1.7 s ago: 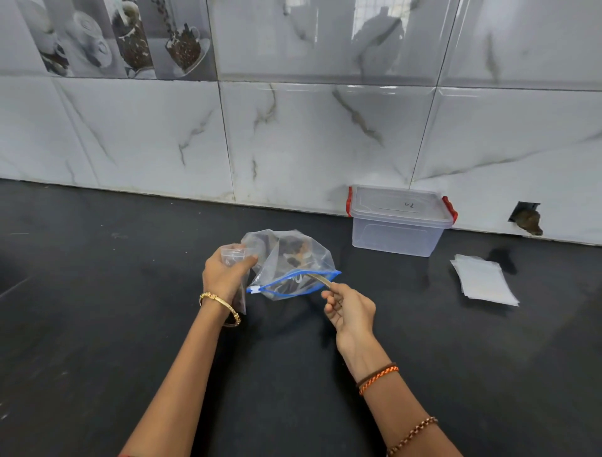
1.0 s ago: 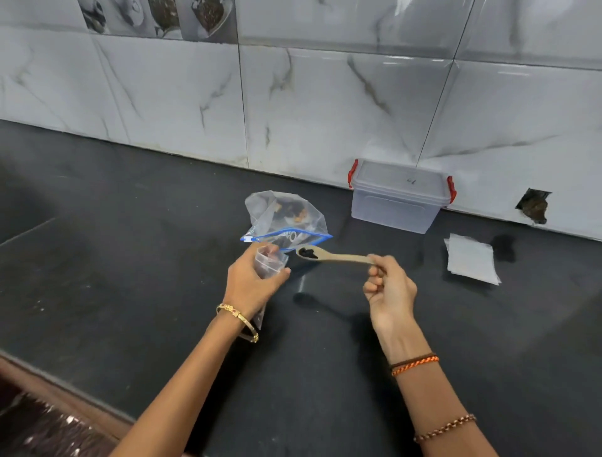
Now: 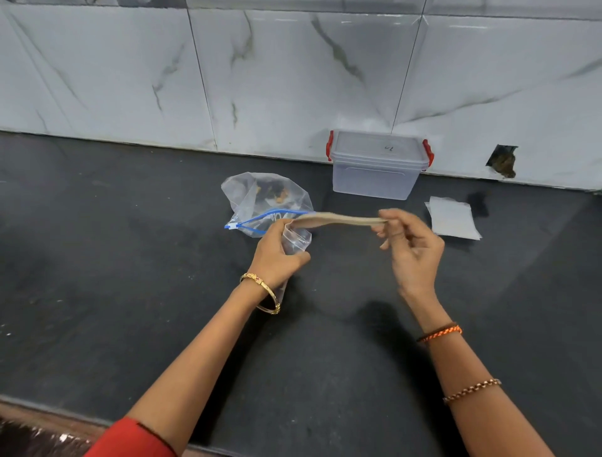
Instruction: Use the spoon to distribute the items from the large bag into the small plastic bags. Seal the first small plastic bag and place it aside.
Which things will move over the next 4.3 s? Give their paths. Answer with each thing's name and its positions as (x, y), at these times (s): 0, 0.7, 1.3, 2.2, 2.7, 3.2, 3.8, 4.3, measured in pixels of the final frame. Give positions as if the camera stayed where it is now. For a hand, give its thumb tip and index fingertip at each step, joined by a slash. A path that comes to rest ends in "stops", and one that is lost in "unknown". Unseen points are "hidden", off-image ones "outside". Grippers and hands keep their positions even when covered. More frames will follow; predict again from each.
wooden spoon: (342, 220) (363, 239) stops
small clear zip bag: (294, 253) (307, 248) (319, 245) (316, 264) (317, 270) (318, 265) (202, 260) (178, 260)
left hand: (305, 251)/(304, 224) (297, 208)/(310, 207) (314, 217)/(313, 215) (313, 235)/(312, 237) (316, 241)/(316, 239) (313, 233)/(305, 240) (180, 212)/(182, 235) (149, 221)/(152, 223)
right hand: (391, 210)/(380, 206) (397, 239)/(391, 239) (337, 212)/(332, 219) (324, 237)/(321, 237) (318, 238)/(315, 242) (325, 235)/(331, 244) (210, 230)/(213, 237) (171, 237)/(185, 227)

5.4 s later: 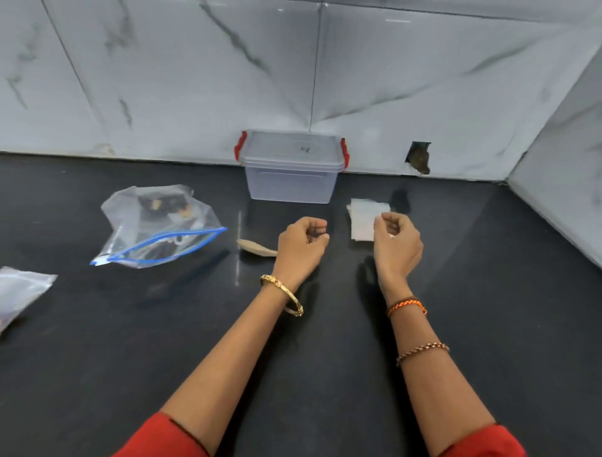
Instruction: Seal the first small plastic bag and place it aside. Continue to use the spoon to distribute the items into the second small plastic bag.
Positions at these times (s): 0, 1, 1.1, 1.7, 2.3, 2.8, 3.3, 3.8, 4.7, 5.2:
wooden spoon: (269, 253) (269, 253) (269, 253) (269, 253) (269, 253) (269, 253) (269, 253) (269, 253) (284, 250) (204, 255)
small clear zip bag: (369, 220) (390, 196) (370, 198) (240, 281) (210, 289) (222, 279) (221, 277) (230, 285) (178, 280) (128, 279)
left hand: (325, 231)/(326, 221) (366, 209)/(354, 198) (355, 202)/(350, 193) (233, 247)/(234, 260) (212, 252)/(212, 266) (224, 266)/(232, 234) (229, 299)/(238, 251) (247, 323)/(248, 267) (202, 301)/(185, 256) (160, 279)/(139, 265)
right hand: (381, 218)/(380, 215) (398, 201)/(400, 199) (380, 200)/(382, 199) (264, 260)/(257, 253) (232, 271)/(227, 264) (235, 275)/(234, 265) (237, 272)/(224, 262) (212, 297)/(217, 276) (294, 261)/(300, 250) (215, 265)/(216, 258)

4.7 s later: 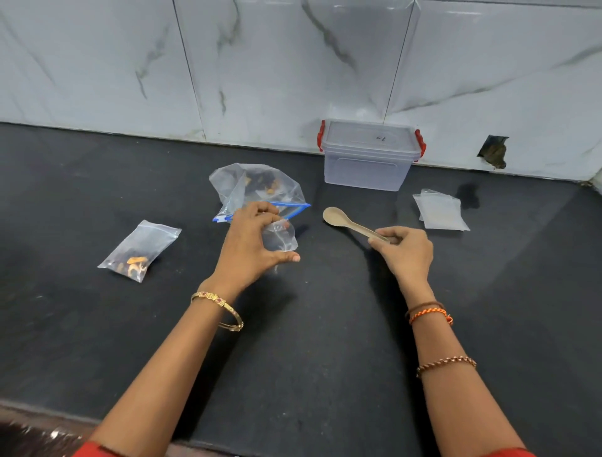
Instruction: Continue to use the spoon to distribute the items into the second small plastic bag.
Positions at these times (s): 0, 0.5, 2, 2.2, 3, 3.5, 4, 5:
wooden spoon: (359, 228) (294, 225) (258, 196) (253, 202) (268, 201) (265, 201) (277, 209) (306, 213)
small clear zip bag: (279, 240) (237, 236) (223, 189) (221, 191) (219, 191) (215, 192) (201, 190) (248, 240)
left hand: (300, 258)/(286, 221) (265, 237)/(247, 226) (236, 165)/(248, 173) (233, 165)/(246, 175) (231, 165)/(248, 170) (226, 168)/(238, 171) (214, 161)/(218, 166) (275, 232)/(260, 211)
right hand: (372, 237)/(377, 228) (308, 231)/(308, 226) (259, 209)/(255, 209) (251, 206)/(251, 204) (272, 203)/(272, 200) (266, 201)/(263, 199) (284, 210)/(291, 211) (335, 202)/(350, 204)

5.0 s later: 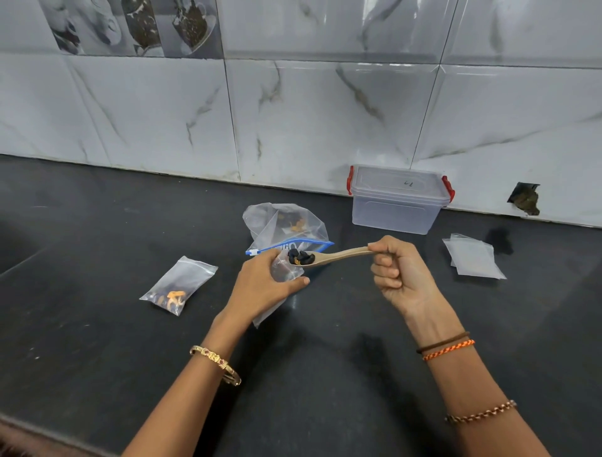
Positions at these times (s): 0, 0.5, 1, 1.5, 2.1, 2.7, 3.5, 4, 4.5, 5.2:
wooden spoon: (339, 255) (327, 261) (339, 259) (306, 241) (298, 231) (303, 236) (310, 244) (322, 258) (344, 258) (341, 266)
small clear zip bag: (281, 280) (293, 277) (266, 263) (242, 251) (235, 233) (258, 223) (246, 231) (252, 260) (283, 281) (309, 284)
left hand: (308, 273)/(293, 251) (322, 275)/(315, 256) (294, 250)/(282, 235) (271, 240)/(265, 230) (254, 213)/(252, 215) (275, 208)/(280, 212) (262, 211)/(261, 208) (276, 238)/(266, 228) (306, 279)/(297, 255) (333, 289)/(326, 263)
right hand: (368, 247)/(384, 250) (334, 254)/(334, 253) (367, 259)/(366, 261) (312, 244)/(315, 248) (289, 259)/(295, 255) (286, 236)/(285, 241) (317, 250)/(327, 255) (335, 263)/(349, 266) (368, 259)/(381, 260) (352, 257)/(366, 260)

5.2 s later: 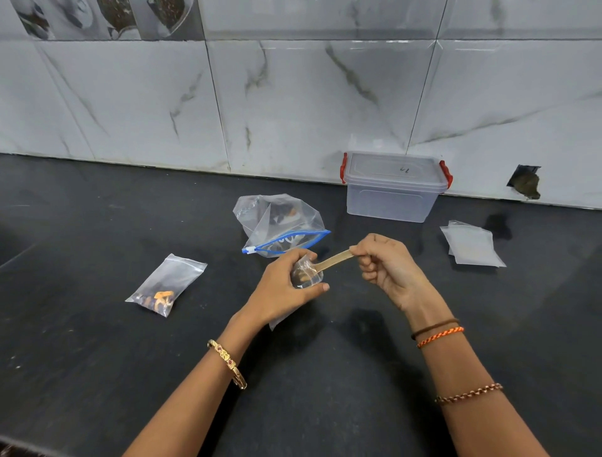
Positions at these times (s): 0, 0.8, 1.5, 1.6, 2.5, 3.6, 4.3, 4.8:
wooden spoon: (334, 260) (345, 232) (297, 241) (290, 238) (277, 237) hidden (300, 233) (310, 234)
small clear zip bag: (302, 280) (284, 274) (227, 239) (222, 237) (248, 224) (248, 217) (240, 221) (231, 235)
left hand: (327, 284)/(319, 257) (310, 265)/(301, 246) (243, 211)/(235, 203) (234, 208)/(227, 202) (263, 200)/(269, 206) (264, 201)/(277, 208) (258, 195)/(265, 199) (249, 212)/(251, 211)
right hand: (346, 250)/(360, 254) (378, 228)/(379, 230) (309, 250)/(306, 249) (302, 242)/(300, 244) (277, 240)/(272, 244) (287, 231)/(282, 233) (305, 237)/(301, 238) (325, 239)/(321, 241)

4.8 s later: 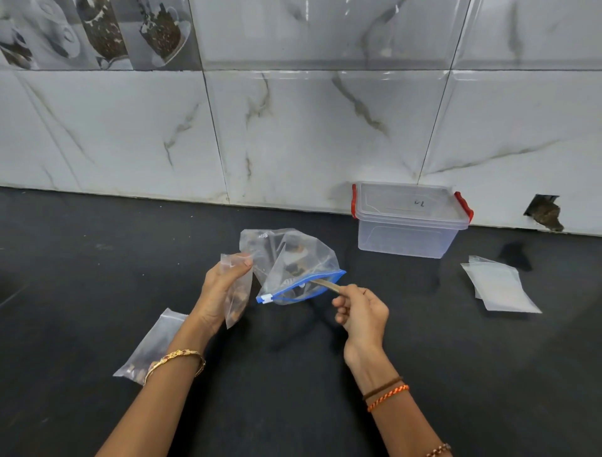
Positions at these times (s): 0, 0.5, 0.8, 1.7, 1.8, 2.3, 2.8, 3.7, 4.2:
wooden spoon: (325, 284) (356, 301) (359, 292) (333, 320) (336, 317) (360, 283) (343, 294) (300, 263) (281, 269)
small clear zip bag: (237, 288) (255, 341) (282, 344) (307, 343) (307, 344) (293, 341) (240, 308) (242, 271) (245, 265)
left hand: (257, 261)/(258, 257) (283, 316)/(266, 294) (311, 334)/(294, 307) (333, 331)/(326, 302) (332, 329)/(324, 301) (318, 329)/(307, 304) (259, 286)/(246, 269) (252, 261)/(256, 247) (257, 256)/(261, 248)
right hand: (343, 288)/(339, 293) (387, 303)/(382, 301) (400, 287)/(393, 286) (348, 297)/(331, 296) (351, 298)/(337, 295) (402, 279)/(397, 280) (375, 297)/(371, 297) (305, 291)/(309, 291) (285, 277)/(287, 285)

